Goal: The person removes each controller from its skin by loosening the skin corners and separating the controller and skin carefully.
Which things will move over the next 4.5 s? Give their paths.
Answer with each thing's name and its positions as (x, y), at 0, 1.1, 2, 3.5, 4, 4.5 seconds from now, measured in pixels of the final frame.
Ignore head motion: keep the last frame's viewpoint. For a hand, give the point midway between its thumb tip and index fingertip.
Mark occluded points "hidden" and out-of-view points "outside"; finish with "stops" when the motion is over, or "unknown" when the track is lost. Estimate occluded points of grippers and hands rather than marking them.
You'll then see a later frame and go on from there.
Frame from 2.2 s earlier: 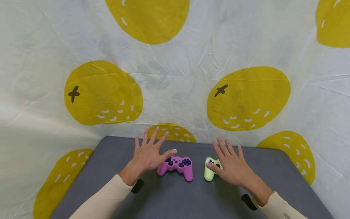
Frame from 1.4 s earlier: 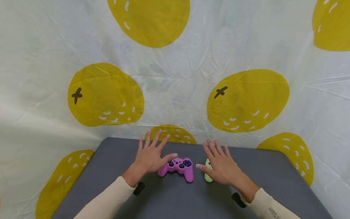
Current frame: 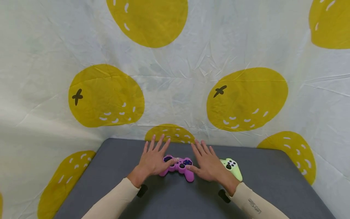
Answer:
right hand: (193, 155) (188, 156) (188, 159) (190, 159) (192, 160) (191, 164)

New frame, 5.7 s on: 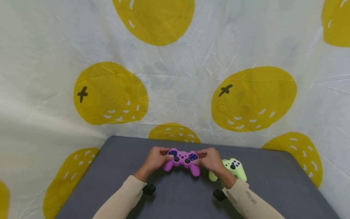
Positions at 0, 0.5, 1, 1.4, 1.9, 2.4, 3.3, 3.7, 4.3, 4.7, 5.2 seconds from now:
blue game controller in pink silicone skin: (182, 160) (183, 156) (183, 153) (184, 152) (184, 150) (185, 149) (186, 149) stops
left hand: (176, 154) (176, 151) (176, 148) (176, 148) (176, 145) (176, 145) (176, 146) (177, 149) (177, 149) (179, 148) (183, 150)
right hand: (198, 159) (199, 156) (200, 152) (201, 152) (202, 150) (203, 149) stops

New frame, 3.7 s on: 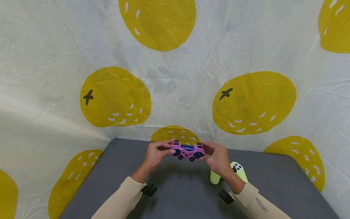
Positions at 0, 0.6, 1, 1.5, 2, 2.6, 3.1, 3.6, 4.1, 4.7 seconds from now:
left hand: (178, 149) (178, 150) (180, 149) (183, 150) (185, 155) (186, 155) (186, 156) (186, 158) (185, 161) (185, 163)
right hand: (205, 151) (204, 152) (205, 152) (206, 151) (206, 152) (203, 155) (203, 157) (202, 160) (203, 161) (202, 163)

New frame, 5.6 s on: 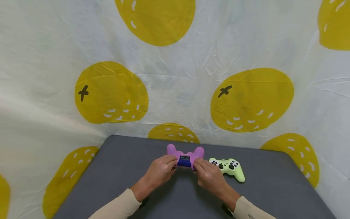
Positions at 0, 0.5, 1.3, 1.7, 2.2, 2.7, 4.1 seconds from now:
blue game controller in pink silicone skin: (185, 159) (184, 163) (182, 166) (180, 167) stops
left hand: (181, 167) (180, 170) (178, 173) (176, 173) (175, 173) stops
right hand: (199, 166) (197, 169) (194, 174) (193, 176) (192, 176) (190, 175) (189, 176)

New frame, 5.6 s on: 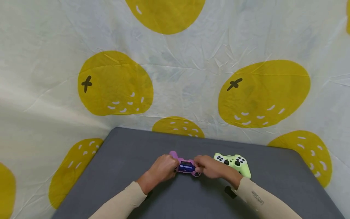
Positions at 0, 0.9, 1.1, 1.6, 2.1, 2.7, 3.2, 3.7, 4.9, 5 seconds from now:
left hand: (178, 169) (178, 169) (178, 169) (179, 168) (179, 168) (179, 167) (180, 167) (181, 166) (184, 164) (184, 164)
right hand: (200, 171) (204, 171) (203, 168) (197, 173) (200, 170) (207, 170) (208, 170) (202, 167) (198, 169) (198, 168)

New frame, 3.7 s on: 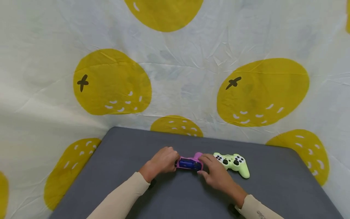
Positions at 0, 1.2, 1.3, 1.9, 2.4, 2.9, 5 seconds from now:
left hand: (180, 165) (183, 164) (183, 164) (183, 165) (179, 161) (174, 164) (166, 161)

